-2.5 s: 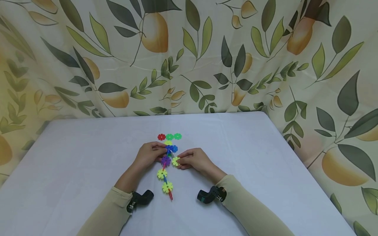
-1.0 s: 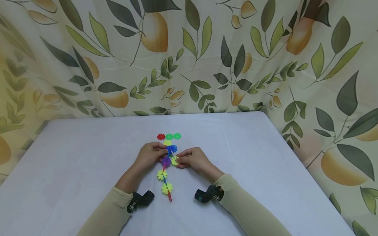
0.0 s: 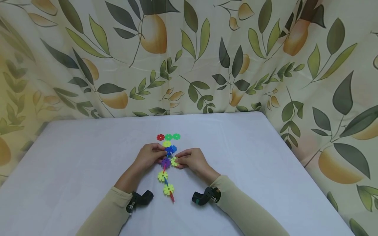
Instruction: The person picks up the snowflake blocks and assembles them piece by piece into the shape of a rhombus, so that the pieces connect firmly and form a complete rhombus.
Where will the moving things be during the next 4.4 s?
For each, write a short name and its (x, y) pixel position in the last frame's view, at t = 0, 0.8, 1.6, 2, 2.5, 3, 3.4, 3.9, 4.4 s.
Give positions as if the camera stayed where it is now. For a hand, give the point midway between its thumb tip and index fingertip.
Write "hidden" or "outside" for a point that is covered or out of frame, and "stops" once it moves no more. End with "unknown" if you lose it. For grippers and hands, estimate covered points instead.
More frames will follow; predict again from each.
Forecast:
multicolored snowflake block chain: (165, 165) (164, 164) (160, 163) stops
yellow snowflake block: (174, 161) (174, 159) (170, 158) stops
blue snowflake block: (173, 149) (173, 149) (173, 149) (173, 149) (172, 148) (173, 148) (177, 152) (178, 157) (175, 159)
left hand: (174, 152) (173, 149) (168, 148) (165, 147) stops
right hand: (182, 158) (183, 155) (187, 150) (181, 146) (178, 148) (182, 147) (185, 151) (186, 158) (184, 161)

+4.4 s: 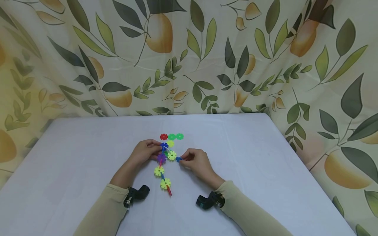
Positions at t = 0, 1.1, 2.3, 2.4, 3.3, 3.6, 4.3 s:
multicolored snowflake block chain: (161, 161) (163, 161) (159, 160) (157, 160) (149, 159) stops
yellow snowflake block: (172, 155) (173, 156) (169, 155) (168, 155) (160, 153) stops
blue snowflake block: (178, 159) (177, 158) (175, 158) (173, 158) (165, 157) stops
left hand: (168, 146) (170, 148) (167, 146) (165, 146) (157, 144) stops
right hand: (187, 161) (184, 161) (182, 161) (182, 161) (176, 154) (175, 154) (184, 152)

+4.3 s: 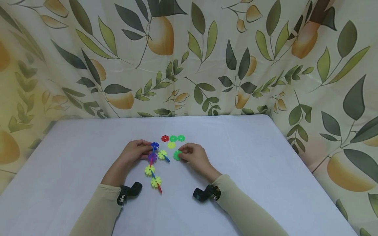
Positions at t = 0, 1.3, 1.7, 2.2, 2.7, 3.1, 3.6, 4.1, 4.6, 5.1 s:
green snowflake block: (177, 155) (173, 166) (172, 166) (171, 165) (171, 165) (171, 166) (171, 166) (171, 162) stops
right hand: (185, 154) (181, 163) (180, 162) (180, 162) (179, 162) (179, 162) stops

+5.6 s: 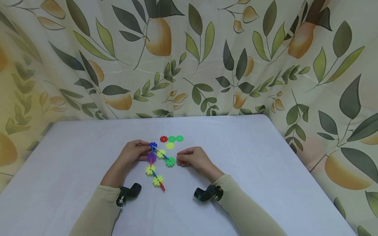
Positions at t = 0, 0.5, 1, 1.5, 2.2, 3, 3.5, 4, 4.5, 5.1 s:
multicolored snowflake block chain: (151, 161) (151, 160) (151, 160) (152, 162) (155, 174) (159, 175) stops
yellow snowflake block: (161, 153) (161, 154) (161, 154) (160, 154) (156, 162) (158, 164) stops
green snowflake block: (180, 138) (180, 138) (179, 138) (186, 142) (193, 153) (192, 153) (185, 158) (183, 158) (179, 159) (177, 158)
left hand: (157, 146) (157, 146) (158, 146) (155, 147) (148, 164) (150, 162) (170, 152) (175, 156) stops
right hand: (184, 156) (188, 135) (185, 138) (194, 140) (200, 150) (199, 150) (193, 155) (189, 158) (187, 159) (184, 159)

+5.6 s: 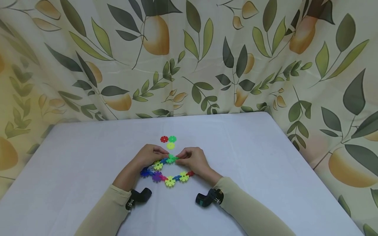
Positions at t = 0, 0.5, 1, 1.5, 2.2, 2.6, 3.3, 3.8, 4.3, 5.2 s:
yellow snowflake block: (158, 165) (158, 165) (155, 167) (149, 166) stops
blue snowflake block: (164, 161) (164, 161) (161, 162) (155, 161) stops
green snowflake block: (171, 159) (170, 159) (167, 159) (161, 158) stops
green snowflake block: (176, 159) (176, 159) (173, 160) (167, 158) stops
green snowflake block: (172, 139) (172, 139) (172, 139) (172, 139) (172, 139) (174, 139) (178, 152) (175, 157) stops
left hand: (175, 156) (175, 156) (172, 156) (165, 155) stops
right hand: (183, 160) (183, 160) (184, 156) (184, 139) (179, 138) (183, 137) (186, 149) (183, 154) stops

